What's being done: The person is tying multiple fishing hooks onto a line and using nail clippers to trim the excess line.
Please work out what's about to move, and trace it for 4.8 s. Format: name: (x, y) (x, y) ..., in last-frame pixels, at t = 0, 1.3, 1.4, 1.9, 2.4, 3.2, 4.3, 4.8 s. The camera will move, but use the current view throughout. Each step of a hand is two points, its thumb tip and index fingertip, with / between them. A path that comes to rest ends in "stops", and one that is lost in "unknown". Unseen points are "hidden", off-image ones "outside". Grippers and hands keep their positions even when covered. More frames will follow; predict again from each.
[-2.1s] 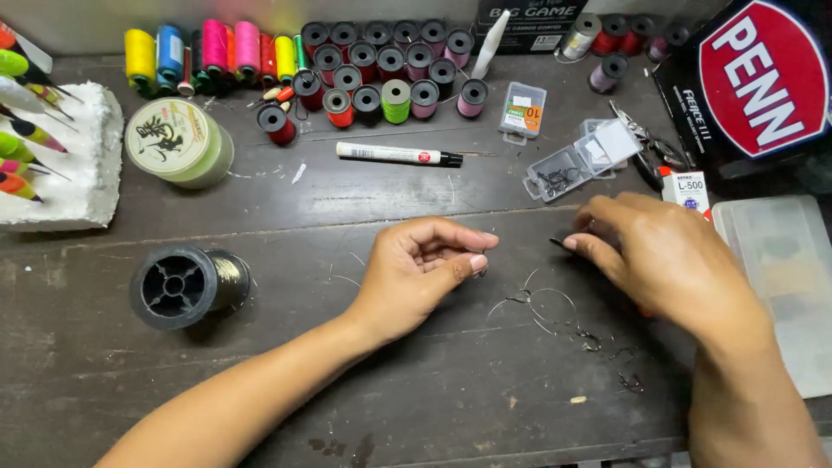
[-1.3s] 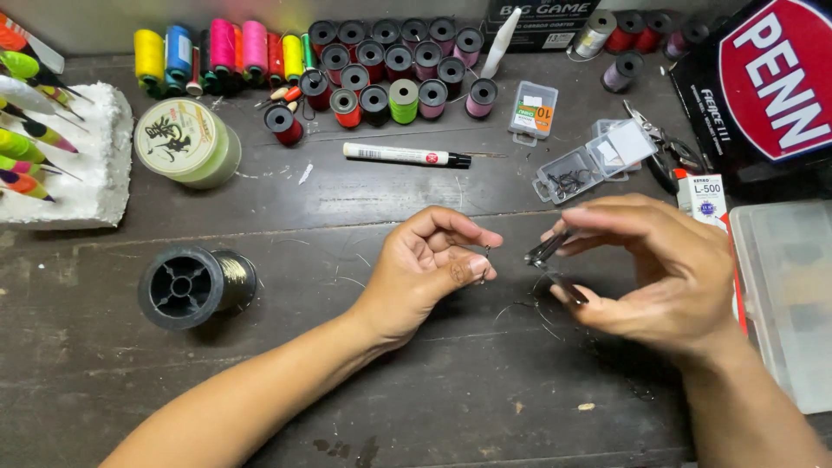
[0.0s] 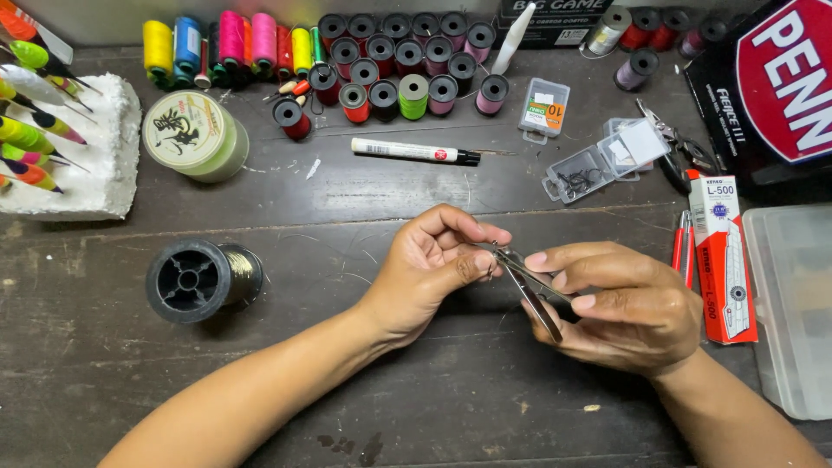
metal nail clippers: (533, 287) (615, 236) (618, 237) (620, 256) stops
fishing line with tied hooks: (494, 264) (570, 321) (572, 322) (566, 314) (552, 321) (581, 392) (581, 375) (602, 387)
left hand: (490, 261)/(478, 242) (486, 260)/(475, 243) (486, 258)/(475, 241) (474, 224)/(459, 210) (481, 234)/(468, 220) (499, 398)/(509, 363) (318, 189)/(320, 195) (125, 186)/(150, 186)
right hand: (531, 315)/(579, 303) (605, 264)/(610, 213) (595, 253)/(614, 206) (451, 405)/(423, 323) (581, 369)/(594, 363) (569, 346)/(551, 364) (669, 291)/(664, 310) unknown

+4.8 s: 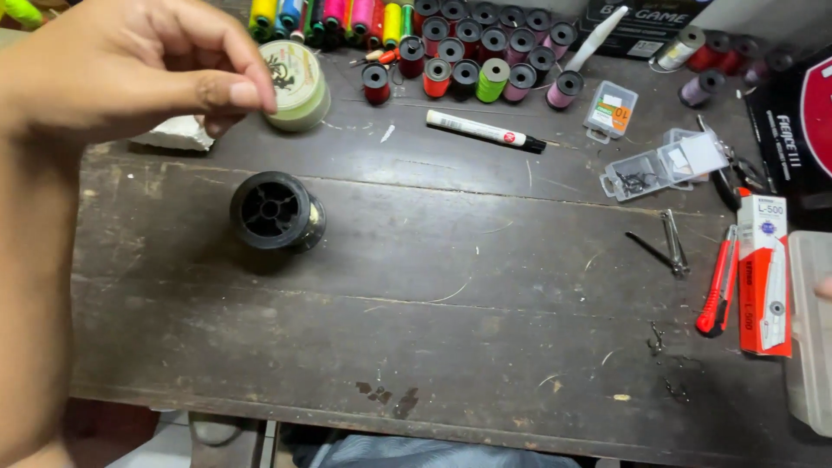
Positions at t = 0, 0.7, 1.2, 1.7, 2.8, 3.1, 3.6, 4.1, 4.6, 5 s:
fishing line with tied hooks: (659, 344) (663, 331) (668, 366) (665, 333) (685, 343) (693, 325) (650, 343) (692, 271) (709, 284) (686, 316)
left hand: (252, 100)/(267, 105) (204, 262)/(221, 266) (485, 214)/(465, 209) (382, 165)/(380, 167) (529, 246)/(550, 146) (527, 159)/(536, 188) (434, 126)/(441, 151) (434, 128)/(442, 150) (548, 181)/(550, 183) (599, 148)/(621, 88)

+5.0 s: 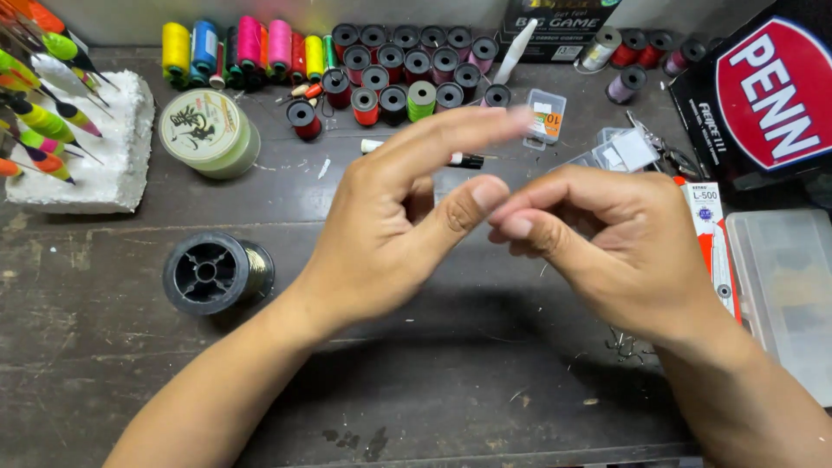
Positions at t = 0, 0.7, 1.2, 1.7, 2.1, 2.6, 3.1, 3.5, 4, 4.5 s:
fishing line with tied hooks: (621, 343) (573, 283) (584, 322) (586, 320) (582, 319) (576, 322) (531, 309) (530, 311) (520, 302) (533, 309)
left hand: (501, 194)/(519, 126) (458, 185)/(468, 226) (452, 200)/(455, 235) (454, 211)/(453, 245) (454, 215)/(451, 248) (463, 217)/(461, 251) (480, 221)/(496, 227) (489, 210)/(512, 219) (502, 223)/(520, 216) (483, 226)/(482, 236)
right hand: (506, 222)/(508, 225) (615, 169)/(598, 187) (571, 187)/(576, 189) (604, 170)/(609, 172) (602, 175)/(606, 187) (593, 166)/(575, 158) (510, 222)/(515, 223) (512, 223)/(518, 227) (517, 222)/(520, 227) (532, 209)/(534, 207)

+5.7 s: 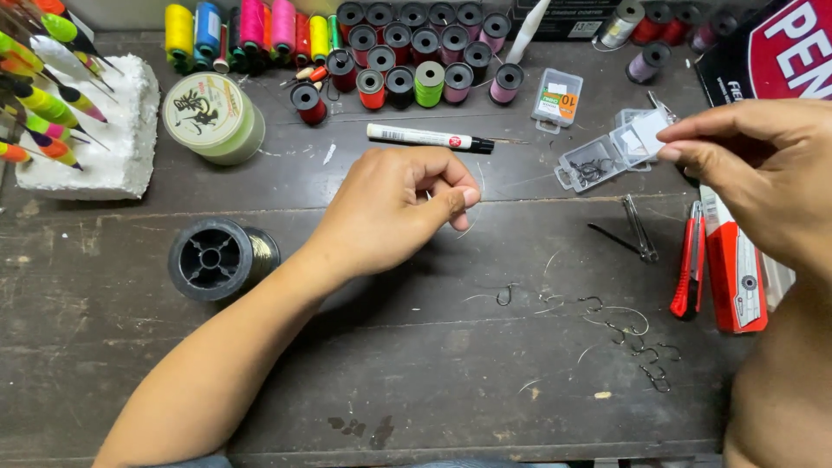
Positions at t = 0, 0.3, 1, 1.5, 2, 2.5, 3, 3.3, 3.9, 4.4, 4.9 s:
fishing line with tied hooks: (591, 312) (592, 312) (592, 312) (592, 312) (592, 312) (534, 295) (548, 298) (555, 302) (550, 297) (542, 295) (549, 298)
left hand: (470, 195)/(467, 211) (467, 192)/(466, 209) (471, 197)/(470, 214) (472, 198)/(469, 213) (473, 200)/(472, 214) (497, 218)/(499, 230) (488, 212)/(480, 219) (490, 205)/(493, 215) (511, 234)/(510, 197) (510, 229)/(508, 212) (505, 222)/(482, 192)
right hand: (657, 145)/(661, 131) (664, 146)/(669, 136) (668, 123)/(685, 126) (652, 132)/(662, 138) (661, 129)/(655, 120) (510, 223)/(507, 206) (510, 214)/(513, 207) (537, 192)/(533, 186) (536, 206)/(536, 201) (520, 226)/(517, 222) (556, 206)/(553, 202)

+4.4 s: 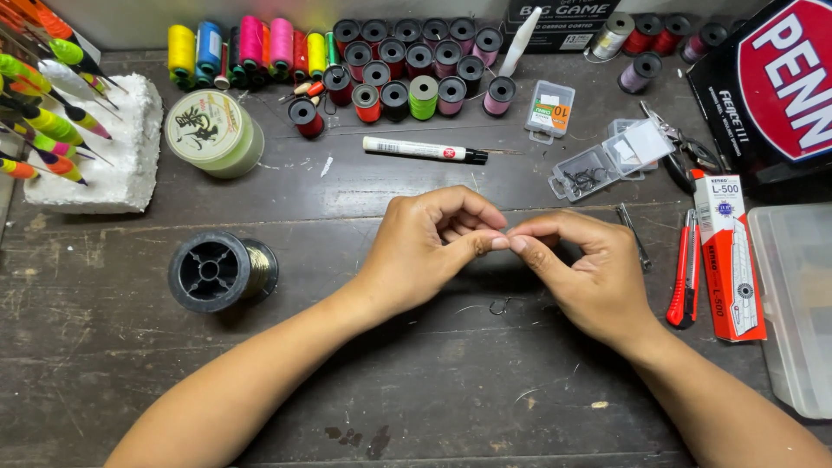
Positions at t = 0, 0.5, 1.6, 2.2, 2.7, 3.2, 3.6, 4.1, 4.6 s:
fishing line with tied hooks: (533, 304) (540, 307) (525, 297) (512, 283) (520, 286) (523, 289) (547, 304) (549, 305) (594, 320)
left hand: (500, 240)/(498, 223) (496, 233)/(472, 203) (500, 251)/(473, 226) (461, 214)/(452, 204) (495, 244)/(475, 236) (500, 257)/(503, 263) (501, 253)/(487, 246) (495, 250)/(475, 234) (488, 251)/(472, 234)
right hand: (510, 236)/(507, 232) (546, 217)/(543, 213) (517, 260)/(535, 236) (520, 283)/(541, 265) (520, 259)/(546, 249) (515, 262)/(505, 221) (571, 221)/(578, 221) (553, 242)/(554, 212) (624, 169)/(633, 177)

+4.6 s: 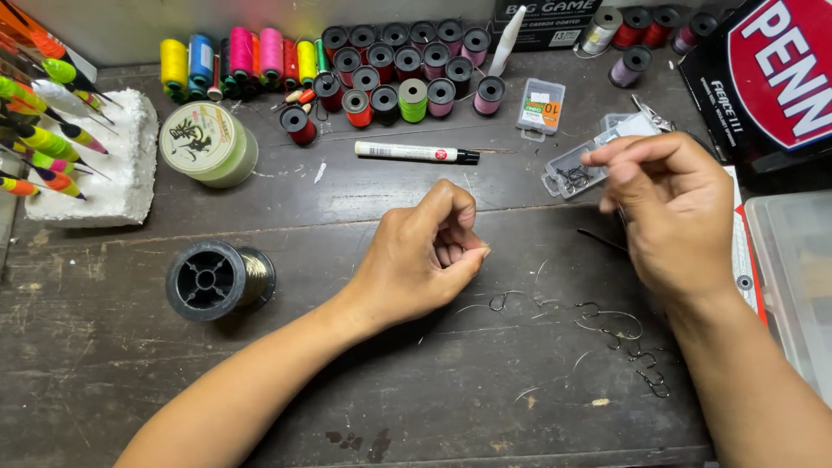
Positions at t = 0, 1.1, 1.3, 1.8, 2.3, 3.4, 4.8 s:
fishing line with tied hooks: (585, 316) (507, 286) (505, 286) (542, 303) (580, 314) (554, 308) (507, 289)
left hand: (477, 251)/(460, 234) (485, 256)/(471, 244) (489, 259)/(482, 251) (482, 257)/(471, 242) (478, 258)/(468, 243) (479, 258)/(469, 244) (485, 259)/(476, 250)
right hand: (610, 163)/(620, 171) (507, 260)/(501, 220) (501, 266)/(483, 234) (564, 219)/(571, 219) (633, 173)/(639, 191) (583, 221)/(581, 221) (504, 260)/(493, 222)

